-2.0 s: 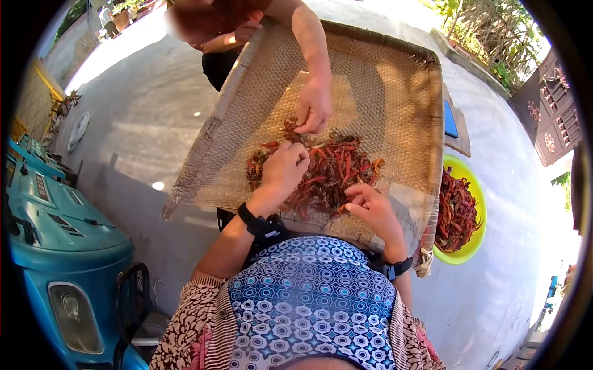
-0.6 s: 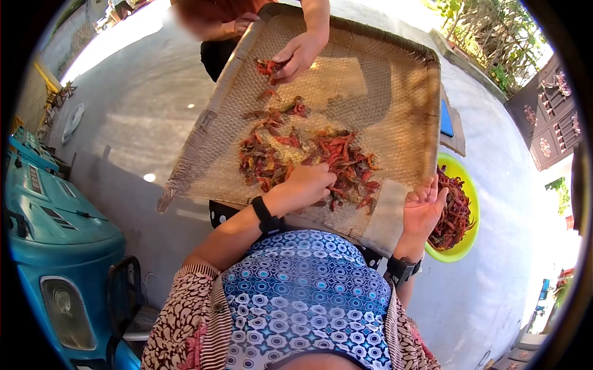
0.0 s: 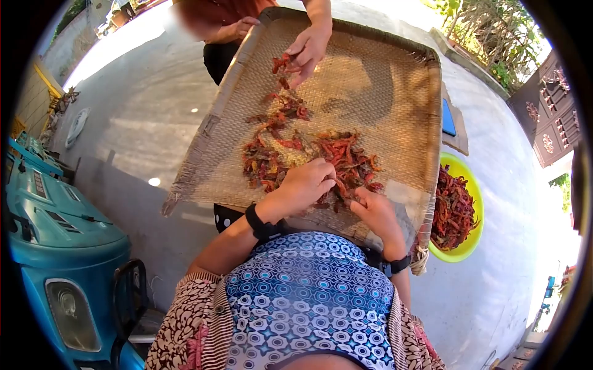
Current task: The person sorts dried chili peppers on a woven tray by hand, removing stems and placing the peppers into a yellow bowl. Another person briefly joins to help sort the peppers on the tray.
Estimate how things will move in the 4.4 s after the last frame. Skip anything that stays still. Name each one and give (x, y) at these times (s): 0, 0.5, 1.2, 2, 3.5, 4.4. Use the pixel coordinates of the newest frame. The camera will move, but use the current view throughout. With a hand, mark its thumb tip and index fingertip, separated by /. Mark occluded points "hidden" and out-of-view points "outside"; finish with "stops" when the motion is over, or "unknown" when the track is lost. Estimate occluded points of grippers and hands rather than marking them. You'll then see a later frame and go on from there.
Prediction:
dried red chili pepper: hidden hidden hidden (341, 173) (418, 170) hidden
left hand: (333, 184)/(329, 179) (325, 178)/(328, 169) (333, 178)/(331, 172) (332, 183)/(329, 176) (321, 199)/(325, 191) (332, 195)/(330, 186)
right hand: (350, 202)/(355, 193) (452, 188)/(441, 174) (356, 185)/(352, 181) (341, 182)/(342, 167) (423, 176)/(416, 173) (349, 191)/(351, 189)

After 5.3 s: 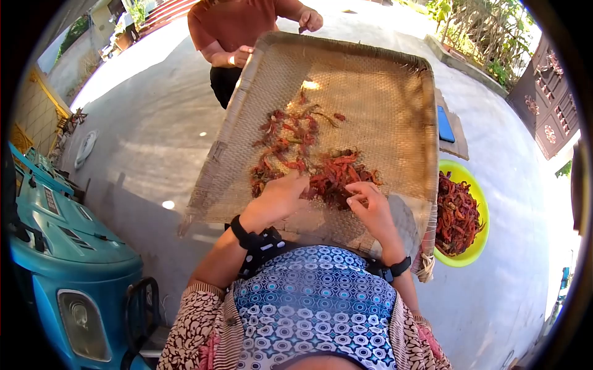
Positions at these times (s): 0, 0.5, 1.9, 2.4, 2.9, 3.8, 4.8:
dried red chili pepper: hidden (358, 189) (422, 191) hidden hidden hidden hidden
dried red chili pepper: hidden hidden hidden (351, 199) (374, 182) hidden hidden
left hand: (305, 205)/(303, 192) (290, 195)/(288, 184) (325, 194)/(326, 189) (341, 199)/(339, 185) (333, 181)/(329, 179) (338, 161)/(332, 157) (332, 202)/(333, 190)
right hand: (349, 203)/(350, 187) (355, 196)/(358, 180) (423, 185)/(412, 182) (363, 195)/(359, 196) (388, 191)/(383, 186) (427, 191)/(419, 182) (460, 197)/(454, 187)

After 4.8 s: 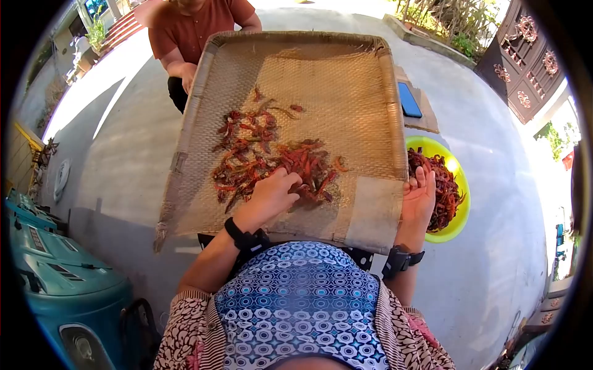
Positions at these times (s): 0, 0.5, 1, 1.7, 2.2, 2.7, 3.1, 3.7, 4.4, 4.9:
left hand: (296, 196)/(297, 184) (288, 192)/(288, 187) (278, 176)/(276, 181) (302, 194)/(300, 200) (282, 172)/(282, 166) (300, 196)/(297, 194) (285, 186)/(284, 182) (303, 177)/(296, 171) (301, 183)/(299, 174) (304, 186)/(301, 182)
right hand: (432, 172)/(425, 163) (314, 206)/(319, 197) (330, 206)/(333, 205) (318, 202)/(315, 201) (405, 169)/(395, 165) (307, 194)/(305, 189) (336, 182)/(332, 181) (348, 174)/(340, 172) (356, 172)/(349, 175) (326, 183)/(325, 181)

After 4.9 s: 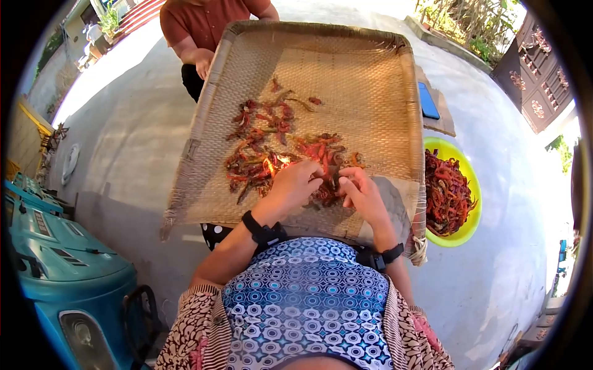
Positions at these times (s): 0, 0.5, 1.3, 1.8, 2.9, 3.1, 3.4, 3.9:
dried red chili pepper: hidden (330, 186) (420, 158) hidden hidden hidden hidden hidden
dried red chili pepper: hidden hidden hidden hidden (329, 179) (356, 169) hidden hidden
left hand: (320, 181)/(317, 176) (316, 192)/(317, 182) (310, 176)/(313, 172) (320, 185)/(319, 178) (315, 173)/(315, 166) (323, 181)/(327, 171) (340, 189)/(347, 178) (340, 189)/(339, 184)
right hand: (343, 179)/(341, 176) (342, 186)/(340, 188) (416, 169)/(408, 164) (359, 178)/(356, 181) (343, 186)/(332, 198) (368, 177)/(353, 186) (432, 177)/(413, 164) (348, 189)/(348, 186)

